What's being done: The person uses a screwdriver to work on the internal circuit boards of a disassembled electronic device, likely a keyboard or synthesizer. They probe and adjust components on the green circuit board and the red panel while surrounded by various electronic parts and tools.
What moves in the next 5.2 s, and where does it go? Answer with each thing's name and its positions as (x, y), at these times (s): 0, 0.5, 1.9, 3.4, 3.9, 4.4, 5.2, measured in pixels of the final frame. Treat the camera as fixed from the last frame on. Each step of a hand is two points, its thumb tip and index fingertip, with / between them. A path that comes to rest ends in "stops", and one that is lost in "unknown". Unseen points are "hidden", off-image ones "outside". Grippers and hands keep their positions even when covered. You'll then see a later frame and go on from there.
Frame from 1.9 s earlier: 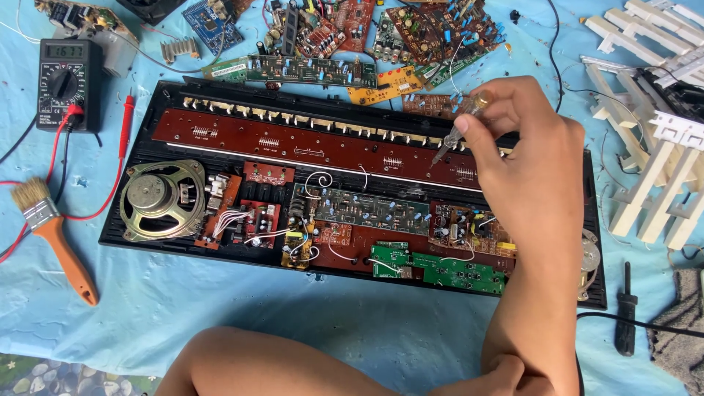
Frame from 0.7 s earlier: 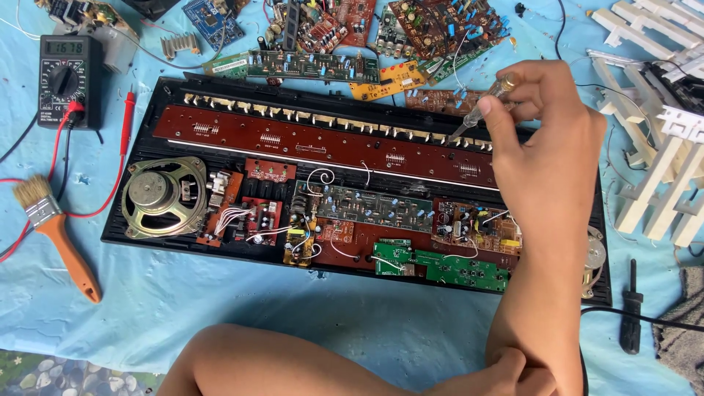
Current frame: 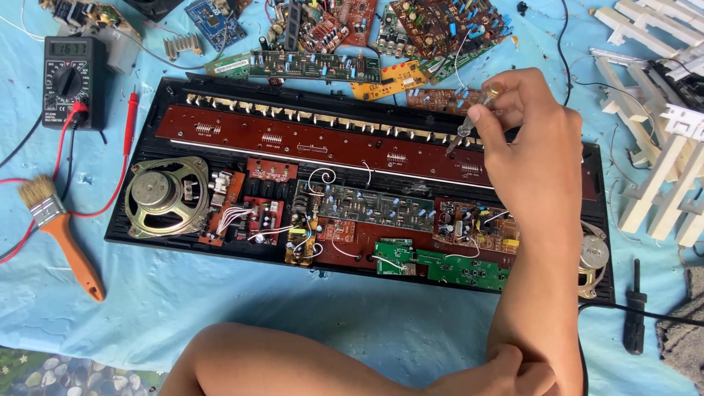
clear-handled tester screwdriver: (471, 121) (467, 121) (500, 120) (495, 125) (498, 128) (474, 124) (465, 127)
left hand: (535, 386)/(521, 384) (530, 384)/(519, 381) (526, 385)/(525, 382) (517, 386)/(517, 386) (524, 385)/(515, 388) (523, 383)/(514, 386) (524, 390)/(518, 391)
right hand: (474, 110)/(491, 92) (472, 108)/(486, 92) (511, 104)/(527, 86) (498, 118)/(517, 95) (502, 118)/(522, 99) (478, 115)/(503, 97) (470, 118)/(487, 100)

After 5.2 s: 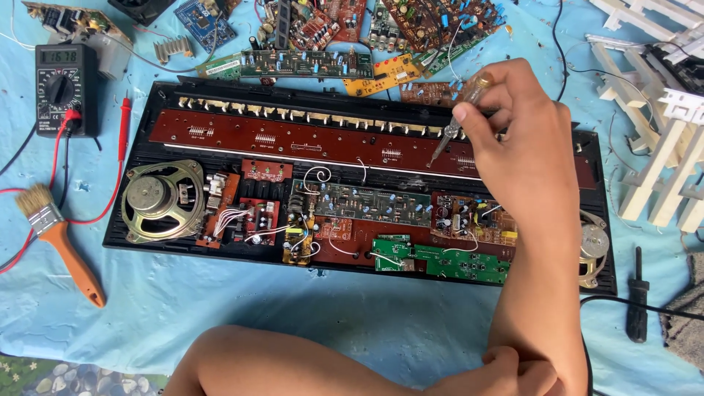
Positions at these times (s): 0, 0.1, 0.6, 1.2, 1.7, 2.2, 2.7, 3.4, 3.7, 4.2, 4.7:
clear-handled tester screwdriver: (458, 121) (482, 115) (464, 114) (453, 124) (461, 122) (460, 121) (512, 121) (481, 120) (497, 124) (451, 127) (450, 127)
right hand: (462, 111)/(478, 92) (483, 101)/(502, 83) (471, 104)/(491, 87) (459, 114)/(473, 97) (463, 112)/(479, 92) (465, 109)/(482, 93) (512, 107)/(533, 91) (481, 109)/(499, 97) (493, 117)/(505, 95) (452, 119)/(471, 101) (453, 124)/(465, 102)

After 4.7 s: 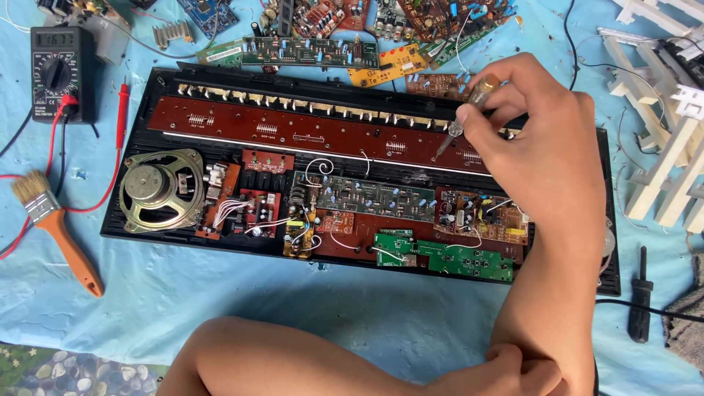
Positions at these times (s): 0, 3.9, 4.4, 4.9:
clear-handled tester screwdriver: (462, 119) (418, 101) (413, 98) outside
right hand: (465, 116)/(480, 93) (415, 98)/(426, 79) (416, 92)/(424, 68) (592, 93)/(644, 92)

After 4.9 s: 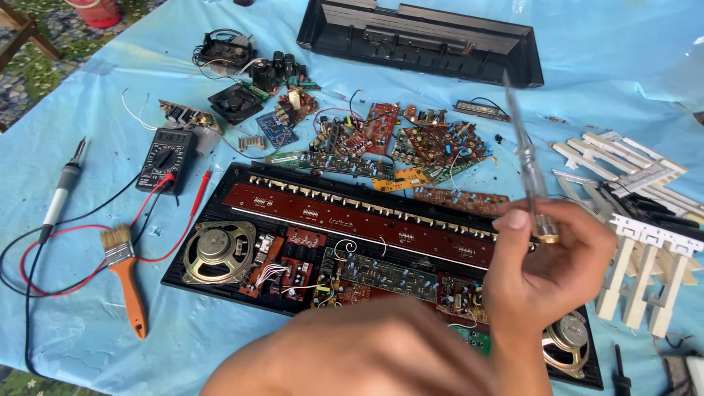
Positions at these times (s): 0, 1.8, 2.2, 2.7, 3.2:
clear-handled tester screwdriver: (528, 163) (274, 245) (335, 268) (368, 277) (396, 292)
left hand: outside (267, 217)/(268, 229) (347, 238)/(342, 263) (389, 255)/(384, 269) (430, 272)/(428, 268)
right hand: (522, 209)/(546, 211) outside outside outside outside

